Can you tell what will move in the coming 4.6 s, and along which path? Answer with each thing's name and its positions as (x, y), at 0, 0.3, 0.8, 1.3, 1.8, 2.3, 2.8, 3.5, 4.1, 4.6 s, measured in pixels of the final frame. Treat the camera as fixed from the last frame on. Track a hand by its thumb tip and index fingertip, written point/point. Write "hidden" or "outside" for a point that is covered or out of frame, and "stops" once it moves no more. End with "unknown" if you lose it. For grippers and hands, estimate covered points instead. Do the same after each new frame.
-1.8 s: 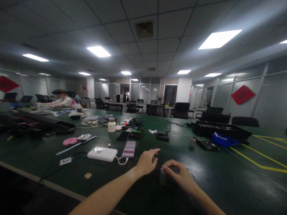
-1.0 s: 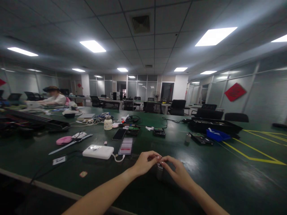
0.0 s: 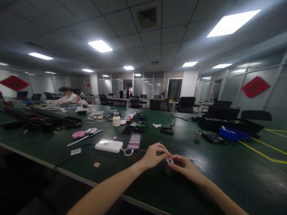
left hand: (169, 153)/(170, 153) (163, 154)/(164, 155) (158, 144)/(159, 144) (169, 156)/(170, 157) (171, 159)/(173, 161) (165, 152)/(164, 154) (165, 157)/(164, 156) (167, 152)/(166, 151) (170, 157)/(170, 157) (163, 151)/(163, 151)
right hand: (169, 164)/(165, 160) (170, 164)/(166, 160) (170, 170)/(166, 161) (170, 173)/(167, 162) (171, 165)/(167, 159) (174, 152)/(172, 151) (175, 152)/(172, 150) (169, 160)/(165, 159) (168, 170)/(165, 161) (168, 170)/(165, 161)

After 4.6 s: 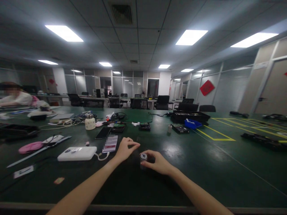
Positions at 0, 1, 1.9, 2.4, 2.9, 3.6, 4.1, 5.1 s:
left hand: (139, 147)/(139, 146) (140, 150)/(140, 146) (139, 149)/(139, 142) (145, 156)/(145, 155) (137, 148)/(138, 147) (144, 154)/(144, 153) (141, 149)/(141, 150) (140, 152)/(140, 152)
right hand: (142, 163)/(140, 156) (147, 147)/(146, 147) (144, 154)/(143, 153) (141, 164)/(141, 157) (141, 164)/(141, 157) (142, 165)/(142, 158) (144, 153)/(142, 150) (143, 152)/(143, 152)

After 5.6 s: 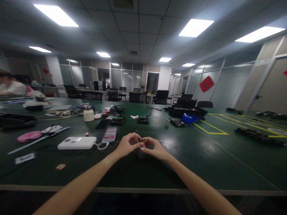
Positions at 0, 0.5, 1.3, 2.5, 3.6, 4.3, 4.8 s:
left hand: (143, 143)/(141, 140) (143, 146)/(144, 145) (140, 140)/(140, 140) (138, 138)/(143, 136) (139, 139)/(141, 138) (144, 146)/(145, 143) (138, 138)/(140, 137)
right hand: (141, 150)/(140, 142) (140, 156)/(140, 148) (140, 157)/(141, 149) (142, 147)/(139, 144) (143, 145)/(139, 145) (144, 147)/(139, 144) (141, 156)/(139, 145)

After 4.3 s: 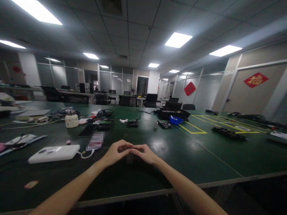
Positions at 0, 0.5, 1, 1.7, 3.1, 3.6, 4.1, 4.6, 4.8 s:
left hand: (132, 149)/(133, 146) (126, 142)/(128, 140) (129, 144)/(131, 142) (131, 147)/(132, 145) (124, 145)/(127, 143) (123, 145)/(127, 143) (122, 144)/(127, 143) (123, 142)/(127, 144) (128, 144)/(130, 140)
right hand: (132, 150)/(127, 148) (129, 159)/(127, 149) (129, 160)/(127, 149) (129, 160)/(127, 151) (138, 144)/(138, 143) (131, 148)/(128, 148) (129, 148)/(127, 149) (128, 153)/(126, 146) (127, 161)/(128, 149)

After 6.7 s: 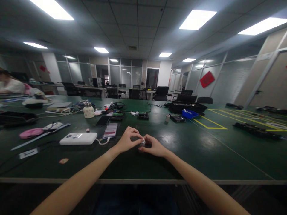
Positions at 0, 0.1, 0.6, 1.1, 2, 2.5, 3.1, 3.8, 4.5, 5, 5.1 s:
left hand: (143, 140)/(143, 139) (143, 140)/(143, 140) (140, 136)/(143, 132) (139, 136)/(141, 132) (141, 135)/(142, 134) (144, 140)/(143, 141) (144, 139)/(145, 138) (137, 135)/(136, 135) (144, 137)/(144, 138) (142, 137)/(145, 133) (140, 134)/(144, 130)
right hand: (140, 150)/(141, 143) (140, 149)/(141, 142) (141, 139)/(142, 140) (149, 137)/(150, 137) (142, 140)/(142, 141) (140, 149)/(142, 142) (140, 146)/(143, 142) (140, 147)/(142, 142) (140, 151)/(140, 142) (142, 142)/(141, 138) (143, 138)/(142, 137)

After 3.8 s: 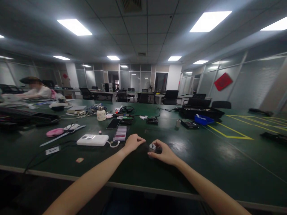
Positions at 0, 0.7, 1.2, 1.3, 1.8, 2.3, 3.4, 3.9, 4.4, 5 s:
left hand: (146, 140)/(145, 140) (154, 143)/(154, 144) (152, 143)/(155, 139) (150, 140)/(153, 136) (150, 138)/(152, 139) (150, 141)/(151, 141) (156, 154)/(152, 151) (155, 154)/(152, 153) (155, 154)/(151, 151) (154, 144)/(152, 142)
right hand: (150, 154)/(151, 148) (149, 157)/(149, 148) (151, 148)/(151, 144) (153, 144)/(152, 143) (153, 142)/(152, 142) (158, 142)/(158, 142) (154, 147)/(151, 145) (154, 147)/(151, 145) (154, 147)/(151, 146) (156, 142)/(152, 141)

